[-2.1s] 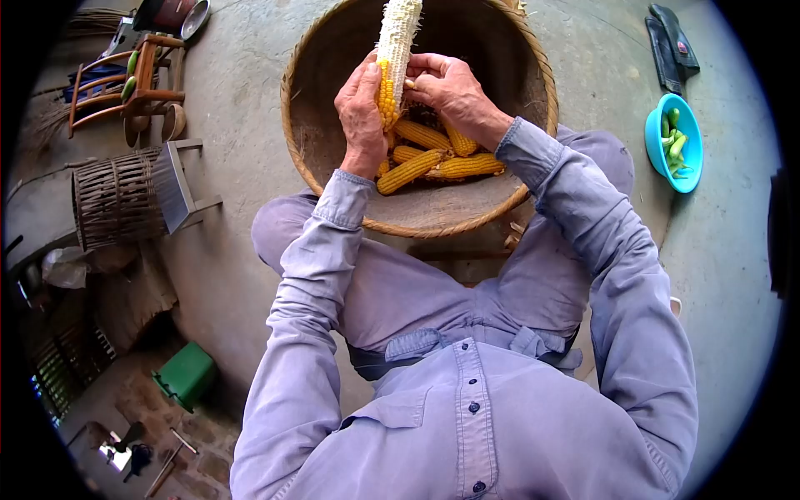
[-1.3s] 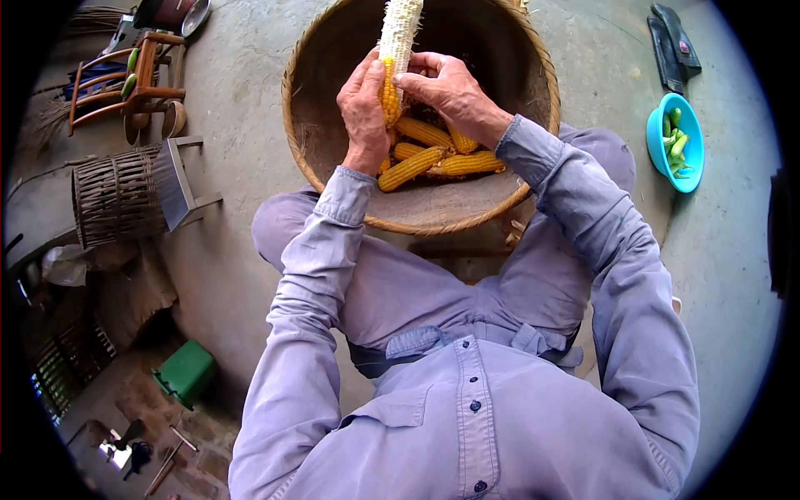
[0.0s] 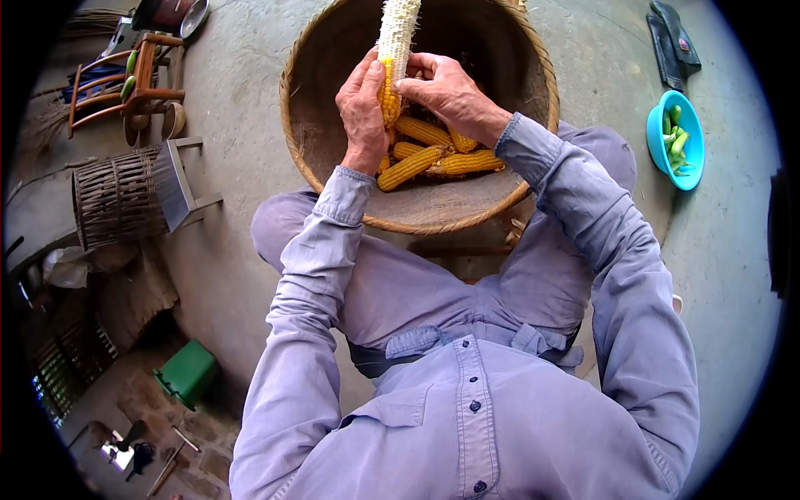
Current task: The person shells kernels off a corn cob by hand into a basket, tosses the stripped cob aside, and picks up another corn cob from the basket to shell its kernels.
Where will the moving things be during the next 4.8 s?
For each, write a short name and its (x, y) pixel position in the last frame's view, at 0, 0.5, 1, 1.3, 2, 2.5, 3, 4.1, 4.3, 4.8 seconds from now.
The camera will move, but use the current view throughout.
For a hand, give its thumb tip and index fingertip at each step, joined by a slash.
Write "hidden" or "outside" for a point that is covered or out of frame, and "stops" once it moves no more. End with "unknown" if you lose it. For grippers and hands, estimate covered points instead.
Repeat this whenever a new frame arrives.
partly shelled corn cob: (394, 57) (383, 57) (384, 56) (382, 56) (381, 58) (379, 59) (376, 59) (383, 60) stops
left hand: (376, 64)/(382, 49) (360, 63)/(373, 50) (357, 63)/(373, 51) (355, 64)/(372, 52) (357, 65)/(376, 53) (355, 64)/(374, 54) (350, 65)/(374, 55) (360, 64)/(374, 52) stops

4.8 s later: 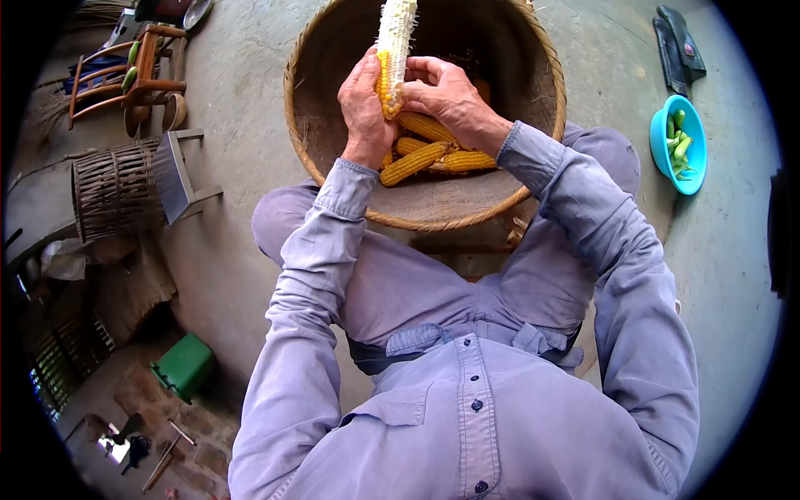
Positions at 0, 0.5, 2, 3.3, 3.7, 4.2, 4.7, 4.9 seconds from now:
partly shelled corn cob: (394, 54) (392, 53) (421, 49) stops
left hand: (368, 57)/(384, 46) (371, 57)/(384, 45) (403, 59)/(412, 36) (397, 58)/(405, 35) stops
right hand: (399, 91)/(401, 69) (393, 96)/(399, 69) (427, 44)/(419, 53) (434, 49)/(423, 50) (426, 53)/(418, 54) (423, 54)/(416, 55) (428, 51)/(420, 51) (421, 59)/(419, 54)

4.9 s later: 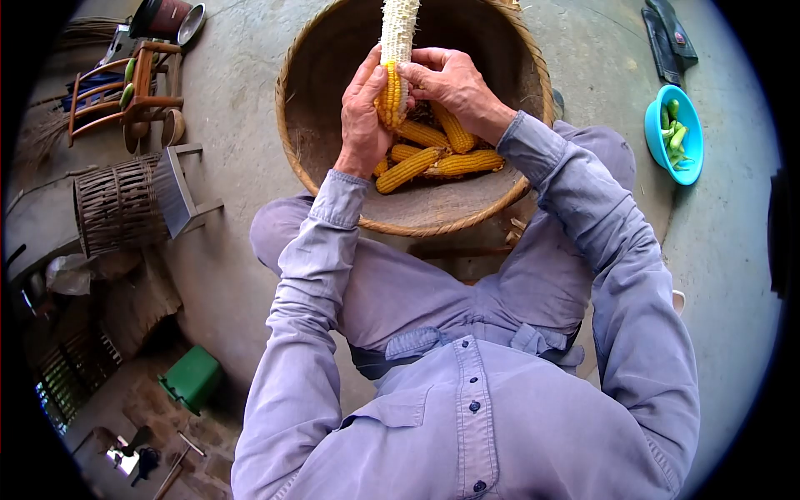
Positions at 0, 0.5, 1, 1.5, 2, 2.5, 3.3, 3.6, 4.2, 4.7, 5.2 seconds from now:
left hand: (379, 68)/(385, 47) (379, 69)/(386, 48) (377, 68)/(384, 47) (378, 68)/(384, 47) (380, 69)/(385, 48) (372, 67)/(381, 47) (371, 69)/(380, 49) (373, 68)/(384, 50) (369, 69)/(381, 51) (370, 68)/(385, 49) (363, 68)/(376, 49)
right hand: (401, 68)/(402, 62) (402, 70)/(401, 63) (402, 73)/(400, 62) (405, 72)/(404, 60) (404, 78)/(405, 60) (396, 81)/(402, 58) (394, 85)/(399, 61) (398, 86)/(401, 63) (392, 87)/(399, 61) (399, 87)/(403, 59) (392, 89)/(396, 61)

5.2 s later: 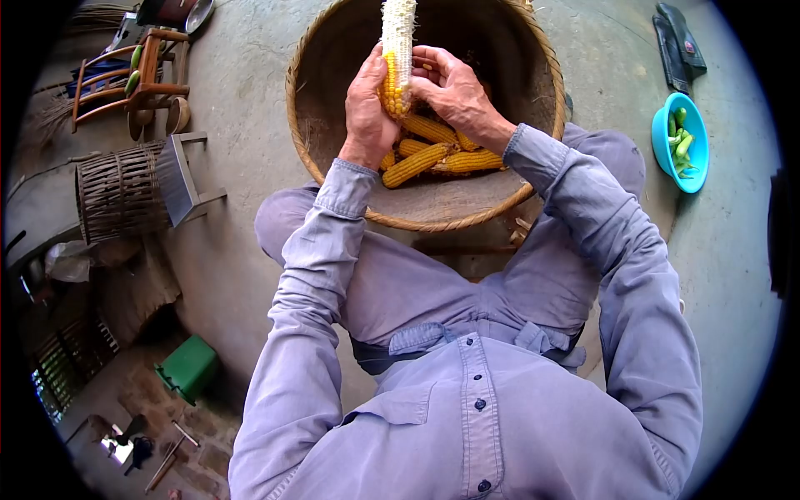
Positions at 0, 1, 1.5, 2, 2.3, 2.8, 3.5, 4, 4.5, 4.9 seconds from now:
partly shelled corn cob: (398, 54) (396, 53) (397, 57) (394, 59) (392, 56) (392, 58) (386, 55) (412, 50) (425, 61) (395, 47)
left hand: (379, 59)/(392, 42) (381, 59)/(393, 41) (383, 60)/(394, 43) (376, 60)/(395, 47) (376, 60)/(390, 43) (376, 59)/(393, 44) (365, 59)/(379, 43) (393, 61)/(405, 44) (399, 60)/(426, 63) (376, 51)/(389, 37)
right hand: (408, 82)/(412, 55) (403, 93)/(410, 56) (403, 94)/(409, 55) (410, 89)/(411, 58) (404, 98)/(405, 62) (402, 97)/(407, 60) (422, 68)/(416, 64) (421, 46)/(417, 53) (437, 65)/(431, 67) (401, 49)/(404, 55)

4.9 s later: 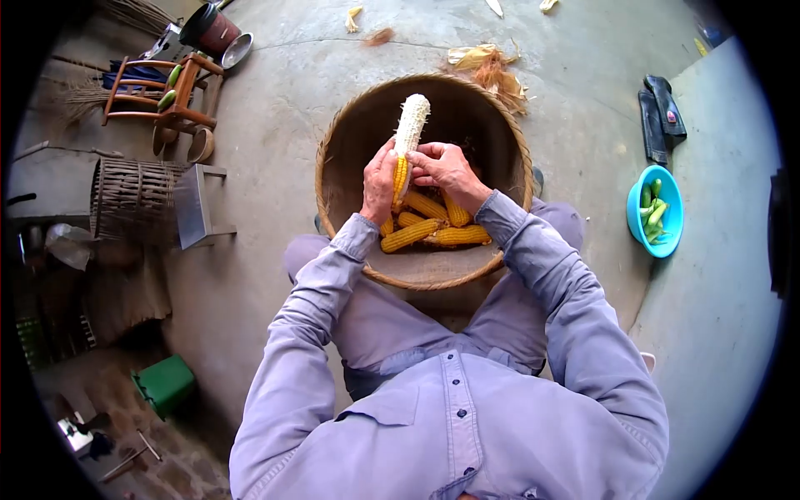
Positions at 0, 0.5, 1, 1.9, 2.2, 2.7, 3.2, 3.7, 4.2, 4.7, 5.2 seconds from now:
partly shelled corn cob: (406, 149) (394, 197) (410, 234) (403, 231) (406, 231) (408, 231) (408, 231) (408, 232) (407, 231) stops
left hand: (393, 152)/(403, 138) (379, 203)/(396, 192) (396, 241)/(404, 224) (390, 234)/(406, 226) (393, 236)/(405, 222) (395, 235)/(406, 223) (393, 234)/(404, 220) (396, 234)/(407, 224) (393, 230)/(408, 225) (390, 229)/(404, 225) (391, 229)/(402, 220)
right hand: (410, 153)/(412, 154) (411, 201)/(403, 202) (418, 248)/(417, 241) (415, 244)/(413, 237) (415, 246)/(416, 237) (413, 250)/(416, 238) (413, 251)/(415, 235) (415, 251)/(415, 238) (418, 243)/(416, 234) (413, 250)/(415, 232) (411, 252)/(413, 232)

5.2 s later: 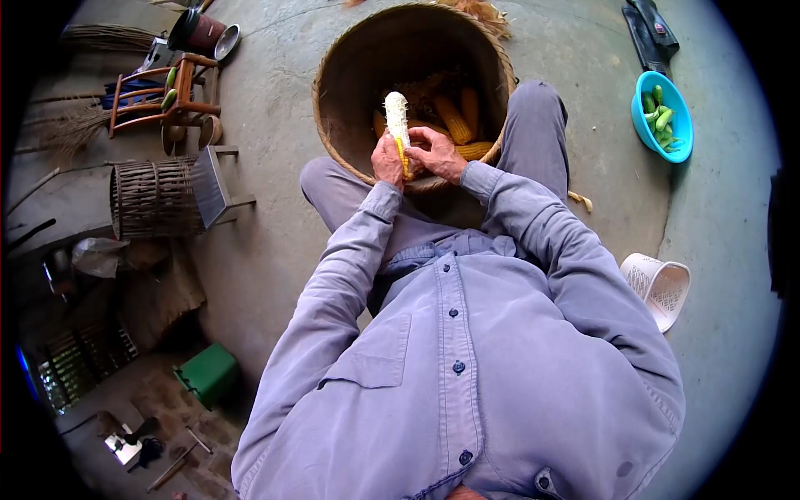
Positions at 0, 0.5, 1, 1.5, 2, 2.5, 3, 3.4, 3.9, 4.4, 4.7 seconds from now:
partly shelled corn cob: (399, 132) (398, 132) (397, 132) (394, 134) (396, 134) (388, 134) stops
left hand: (386, 135)/(397, 128) (384, 135)/(396, 129) (385, 135)/(396, 128) (381, 135)/(395, 131) (384, 133)/(398, 130) (375, 136)/(389, 132) stops
right hand: (406, 150)/(407, 134) (404, 152)/(405, 136) (407, 151)/(406, 134) (406, 152)/(406, 132) (405, 157)/(404, 135) (407, 157)/(410, 147) (404, 164)/(408, 158) stops

